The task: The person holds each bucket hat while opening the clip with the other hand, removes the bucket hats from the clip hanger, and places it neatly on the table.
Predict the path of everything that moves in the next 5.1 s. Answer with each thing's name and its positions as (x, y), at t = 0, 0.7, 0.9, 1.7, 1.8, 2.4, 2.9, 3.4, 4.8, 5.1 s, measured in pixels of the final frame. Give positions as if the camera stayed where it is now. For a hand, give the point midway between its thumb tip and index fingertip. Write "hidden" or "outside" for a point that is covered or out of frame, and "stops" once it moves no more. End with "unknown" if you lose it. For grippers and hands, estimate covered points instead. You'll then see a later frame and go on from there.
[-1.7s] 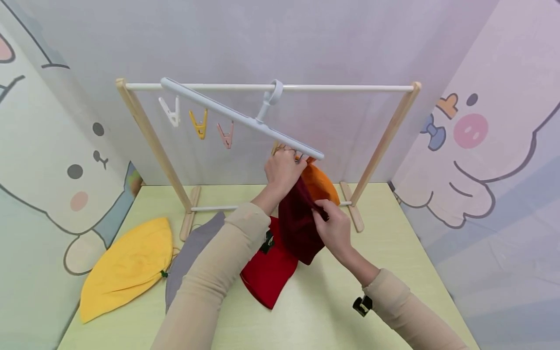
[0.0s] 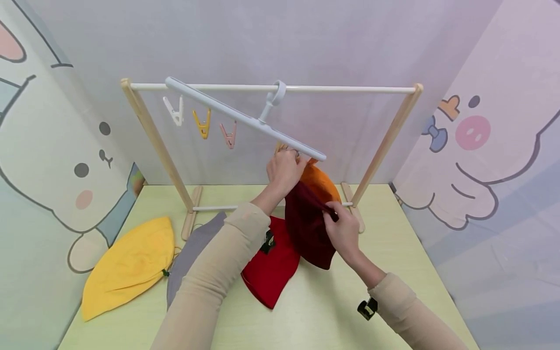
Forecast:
maroon bucket hat: (309, 224) (315, 228) (317, 231) (319, 239) (319, 239) (320, 243) (321, 245) (322, 248) stops
left hand: (301, 162) (307, 160) (308, 161) (308, 163) (308, 164) (314, 162) stops
right hand: (326, 211) (334, 214) (337, 215) (339, 224) (339, 225) (344, 228) (349, 232) (350, 237) (351, 246) (351, 244)

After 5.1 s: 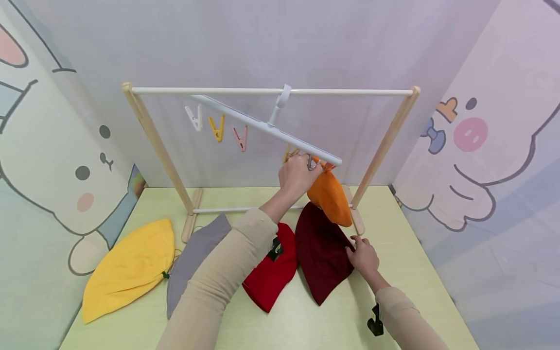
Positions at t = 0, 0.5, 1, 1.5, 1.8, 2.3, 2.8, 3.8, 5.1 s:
orange bucket hat: (331, 196) (331, 196) (331, 196) (331, 196) (331, 196) (330, 201) (327, 200) (332, 203) (330, 215)
left hand: (317, 167) (317, 167) (317, 168) (316, 170) (316, 170) (316, 170) (316, 169) (315, 169) (305, 165)
right hand: (352, 245) (354, 238) (352, 231) (346, 223) (339, 221) (338, 220) (341, 218) (355, 206) (346, 215)

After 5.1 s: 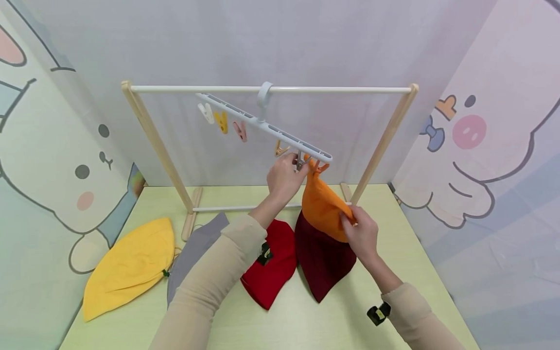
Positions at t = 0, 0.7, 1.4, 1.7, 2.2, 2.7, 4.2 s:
orange bucket hat: (325, 209) (321, 212) (318, 219) (315, 220) (314, 222) (315, 223) (319, 230)
left hand: (304, 163) (306, 167) (317, 175) (317, 177) stops
right hand: (345, 213) (340, 220) (333, 228) (330, 232) (328, 233) (330, 233) (338, 229)

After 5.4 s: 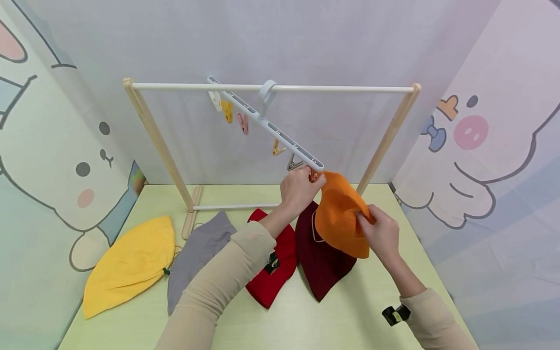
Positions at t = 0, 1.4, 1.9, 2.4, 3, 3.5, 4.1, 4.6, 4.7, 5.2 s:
orange bucket hat: (342, 216) (375, 210) (380, 219) (380, 231) (378, 235) (379, 238) (383, 241) (388, 245) (388, 246) (392, 251)
right hand: (363, 215) (402, 209) (406, 216) (404, 227) (401, 229) (407, 232) (414, 239) (424, 245) (425, 247) (430, 255)

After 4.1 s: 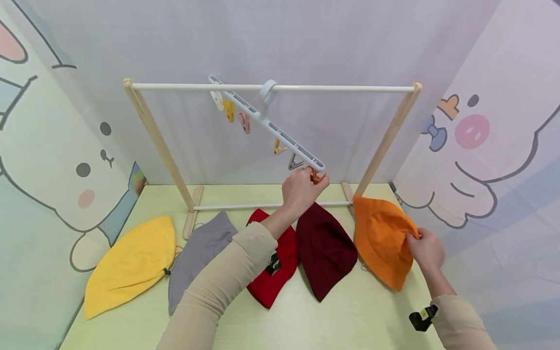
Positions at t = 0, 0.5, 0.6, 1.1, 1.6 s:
orange bucket hat: (384, 241) (389, 245) (389, 246) (393, 251) (394, 255)
right hand: (415, 239) (425, 245) (426, 246) (431, 255) (433, 257)

